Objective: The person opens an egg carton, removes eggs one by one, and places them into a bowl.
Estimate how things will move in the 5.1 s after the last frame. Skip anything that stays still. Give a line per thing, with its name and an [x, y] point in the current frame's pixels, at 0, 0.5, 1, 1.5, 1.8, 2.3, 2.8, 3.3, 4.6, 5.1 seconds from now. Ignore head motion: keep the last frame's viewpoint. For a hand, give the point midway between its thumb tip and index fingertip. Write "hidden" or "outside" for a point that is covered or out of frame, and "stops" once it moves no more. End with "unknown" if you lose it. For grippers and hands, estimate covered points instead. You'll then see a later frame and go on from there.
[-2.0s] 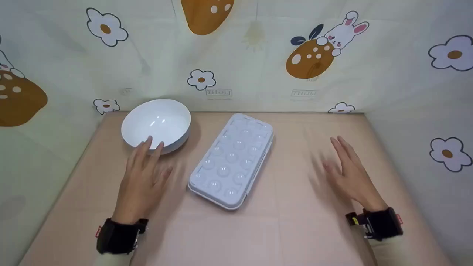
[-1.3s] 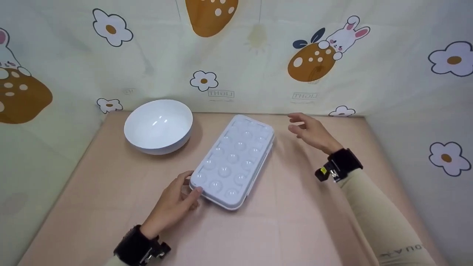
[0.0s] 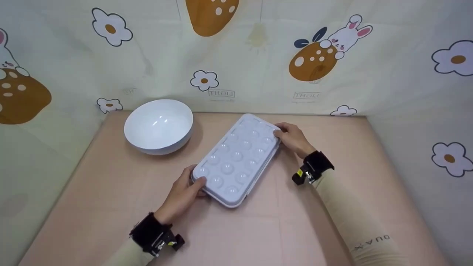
white plastic egg carton: [237, 160] [248, 155] [260, 152] [274, 150] [284, 151] [297, 152] stops
left hand: [199, 174] [203, 159] [213, 148] [227, 138] [238, 136] [250, 133] [251, 132] [241, 134] [118, 133] [125, 135]
right hand: [271, 131] [286, 135] [300, 140] [317, 148] [330, 154] [342, 159] [344, 159] [336, 153] [225, 143] [221, 146]

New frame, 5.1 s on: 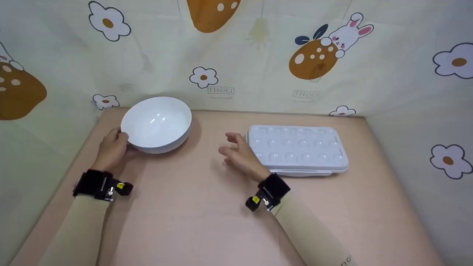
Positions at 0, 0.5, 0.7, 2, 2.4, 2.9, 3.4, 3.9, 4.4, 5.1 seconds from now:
white bowl: [157, 125] [165, 129] [172, 132] [198, 143] stops
left hand: [122, 131] [129, 134] [135, 137] [162, 144] [162, 142] [185, 138] [264, 168] [278, 165] [279, 158] [279, 156]
right hand: [219, 143] [212, 143] [209, 143] [225, 148] [225, 149] [276, 162] [312, 162] [310, 166] [309, 162] [309, 161]

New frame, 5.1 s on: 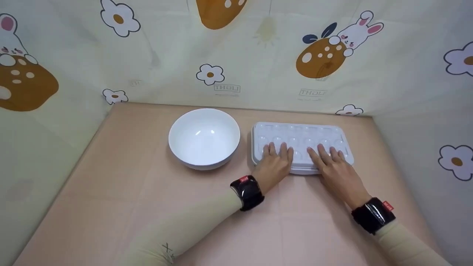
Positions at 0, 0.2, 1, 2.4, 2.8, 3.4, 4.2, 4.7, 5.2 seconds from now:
white plastic egg carton: [302, 147] [302, 148] [302, 149] [302, 145] [303, 144] [302, 139] [301, 133] stops
left hand: [284, 154] [284, 154] [285, 154] [258, 150] [259, 154] stops
right hand: [313, 160] [313, 160] [312, 163] [336, 145] [342, 126] [347, 104] [350, 93] [342, 101] [337, 110]

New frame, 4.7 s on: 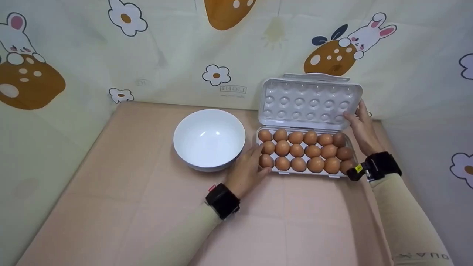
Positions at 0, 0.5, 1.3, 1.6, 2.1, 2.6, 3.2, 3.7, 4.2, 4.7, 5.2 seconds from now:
brown egg: [267, 162] [267, 162] [267, 162] [267, 162] [267, 162] [267, 162] [263, 165] [265, 154] [266, 144] [261, 149] [258, 152]
left hand: [265, 158] [263, 160] [261, 158] [249, 149] [229, 155] [228, 154] [230, 156] [232, 150] [241, 148] [251, 154] [253, 157]
right hand: [350, 105] [345, 113] [334, 120] [313, 137] [277, 165] [261, 165] [260, 168] [259, 159] [266, 146] [261, 152] [257, 156]

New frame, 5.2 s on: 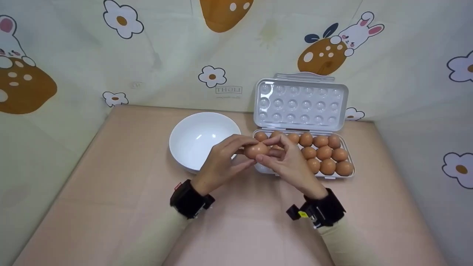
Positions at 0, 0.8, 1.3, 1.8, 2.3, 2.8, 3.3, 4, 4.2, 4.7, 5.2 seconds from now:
brown egg: [256, 151] [224, 134] [204, 136] [200, 146] [200, 149] [197, 151] [197, 152] hidden hidden hidden [205, 156]
brown egg: [279, 165] [279, 165] [279, 165] [279, 165] [279, 165] [279, 165] [279, 165] [279, 166] [278, 166] [279, 165] [278, 146]
left hand: [253, 154] [221, 137] [203, 139] [200, 148] [200, 150] [197, 151] [197, 151] [219, 143] [236, 150] [245, 151] [255, 144]
right hand: [257, 153] [274, 151] [278, 153] [279, 154] [280, 160] [278, 167] [275, 167] [275, 168] [271, 169] [275, 168] [274, 146]

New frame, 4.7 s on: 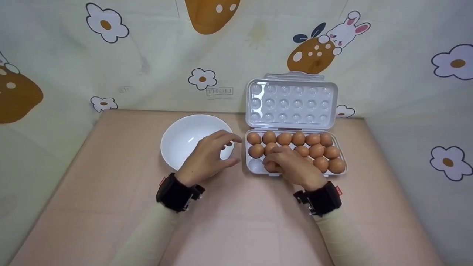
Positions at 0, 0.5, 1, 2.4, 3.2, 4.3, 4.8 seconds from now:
brown egg: [271, 165] [270, 146] [264, 140] [209, 126] [193, 137] [192, 146] [188, 150]
left hand: [237, 153] [247, 145] [259, 144] [207, 130] [191, 139] [192, 147] [203, 138]
right hand: [267, 168] [266, 146] [265, 140] [279, 150] [287, 154] [284, 157] [284, 157]

